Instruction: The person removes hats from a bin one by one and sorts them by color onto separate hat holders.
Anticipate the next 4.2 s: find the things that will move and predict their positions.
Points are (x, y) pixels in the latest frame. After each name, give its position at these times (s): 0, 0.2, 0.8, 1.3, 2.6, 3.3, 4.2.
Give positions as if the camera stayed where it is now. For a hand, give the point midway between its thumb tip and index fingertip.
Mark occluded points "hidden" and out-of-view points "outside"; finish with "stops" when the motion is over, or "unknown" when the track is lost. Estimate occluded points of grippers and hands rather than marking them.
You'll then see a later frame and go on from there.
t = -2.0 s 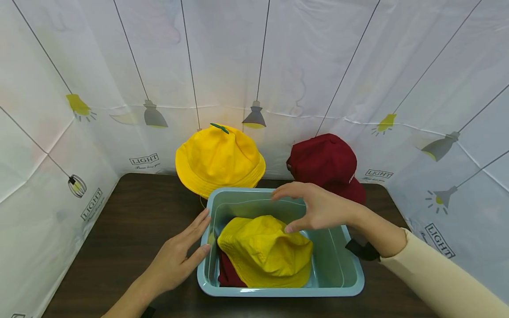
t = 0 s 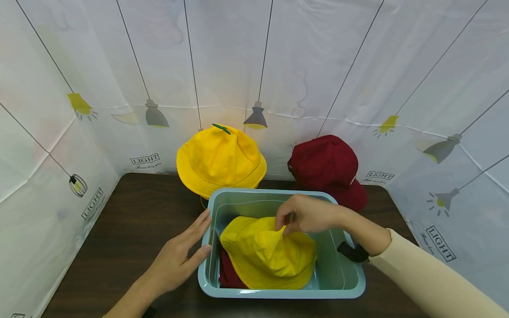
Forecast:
plain yellow bucket hat: (269, 252) (270, 251) (273, 248) (275, 245) (278, 229) (276, 214) hidden
right hand: (287, 231) (288, 229) (289, 222) (292, 215) (299, 194) (298, 175) unknown

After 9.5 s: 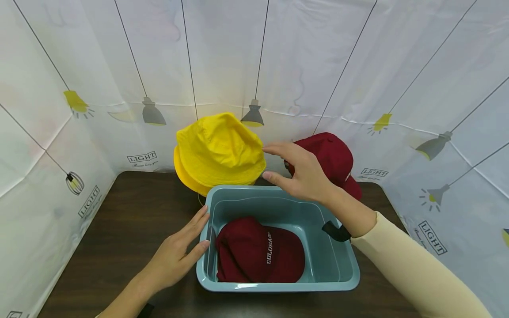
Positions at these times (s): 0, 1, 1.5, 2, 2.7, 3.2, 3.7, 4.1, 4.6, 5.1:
maroon baseball cap with white lettering: (258, 252) (258, 252) (258, 252) (258, 252) (261, 253) (262, 254) (262, 254) (262, 251) (262, 247) (264, 243)
right hand: (270, 163) (252, 205) (248, 214) (245, 227) (250, 232) (253, 235) (255, 230) (259, 228) (267, 225) (274, 220)

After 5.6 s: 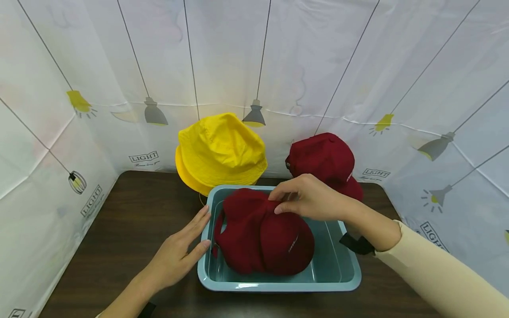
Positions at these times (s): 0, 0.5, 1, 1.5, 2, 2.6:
maroon baseball cap with white lettering: (265, 232) (267, 216) (277, 204) (288, 188) (303, 168) (322, 143)
right hand: (279, 208) (290, 192) (303, 175) (316, 161) (336, 138) (359, 108)

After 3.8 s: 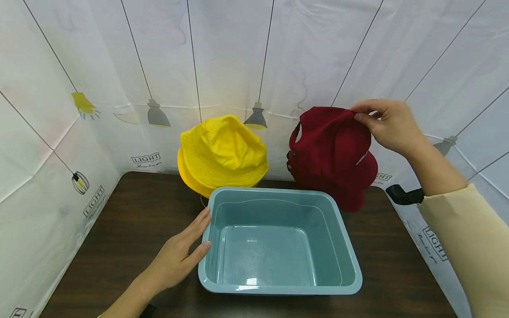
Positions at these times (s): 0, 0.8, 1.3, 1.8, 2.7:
maroon baseball cap with white lettering: (332, 152) (332, 161) (332, 163) (329, 164) (326, 164)
right hand: (357, 115) (349, 127) (350, 130) (350, 134) (346, 139)

